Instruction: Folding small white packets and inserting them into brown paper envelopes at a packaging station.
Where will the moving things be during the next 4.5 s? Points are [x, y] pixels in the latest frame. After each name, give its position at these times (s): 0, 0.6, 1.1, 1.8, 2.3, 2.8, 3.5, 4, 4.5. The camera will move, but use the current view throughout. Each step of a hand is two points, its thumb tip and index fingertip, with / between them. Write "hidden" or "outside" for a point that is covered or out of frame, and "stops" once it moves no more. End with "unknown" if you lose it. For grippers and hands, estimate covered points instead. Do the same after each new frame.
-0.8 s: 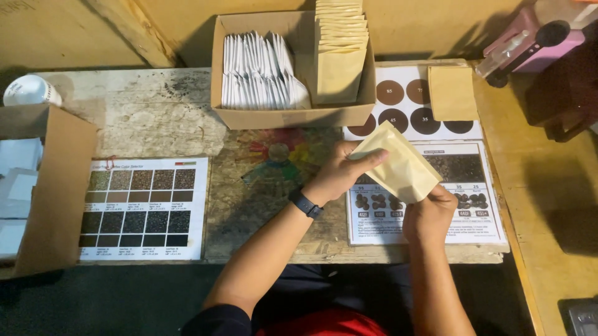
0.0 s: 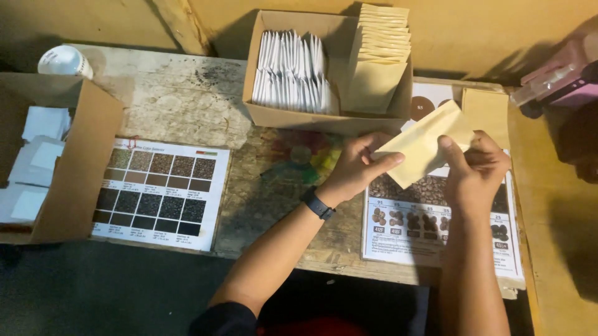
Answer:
brown paper envelope: [422, 144] [407, 168] [408, 145] [418, 143] [419, 141] [414, 156] [406, 155] [413, 160] [406, 156]
left hand: [401, 158]/[404, 146] [401, 160]/[389, 175] [407, 152]/[399, 165] [398, 162]/[386, 178] [399, 156]/[384, 177] [402, 157]/[385, 175] [404, 147]/[397, 159] [409, 158]/[390, 167] [399, 146]/[396, 151]
right hand: [444, 140]/[454, 153] [421, 154]/[410, 172] [399, 166]/[398, 180] [415, 154]/[408, 175] [400, 163]/[405, 185] [410, 157]/[407, 180] [417, 153]/[411, 162] [428, 149]/[422, 152] [414, 150]/[412, 155]

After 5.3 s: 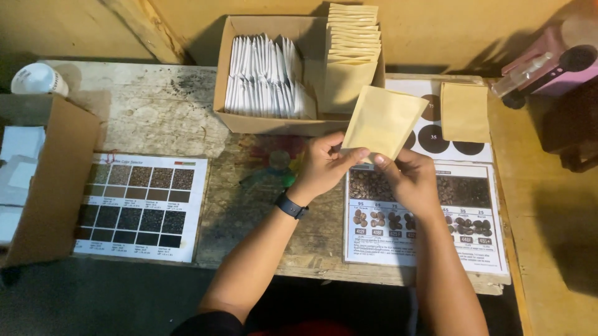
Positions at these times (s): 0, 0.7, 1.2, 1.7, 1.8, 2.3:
brown paper envelope: [384, 125] [390, 133] [372, 153] [373, 160] stops
left hand: [374, 147]/[369, 148] [365, 149]/[357, 164] [367, 148]/[361, 156] [364, 150]/[362, 153] [363, 150]/[362, 151] [359, 148]/[349, 158]
right hand: [370, 152]/[368, 157] [374, 158]/[371, 172] [365, 165]/[367, 166] [393, 152]/[390, 159] [386, 153]/[386, 157] [389, 155]/[387, 148]

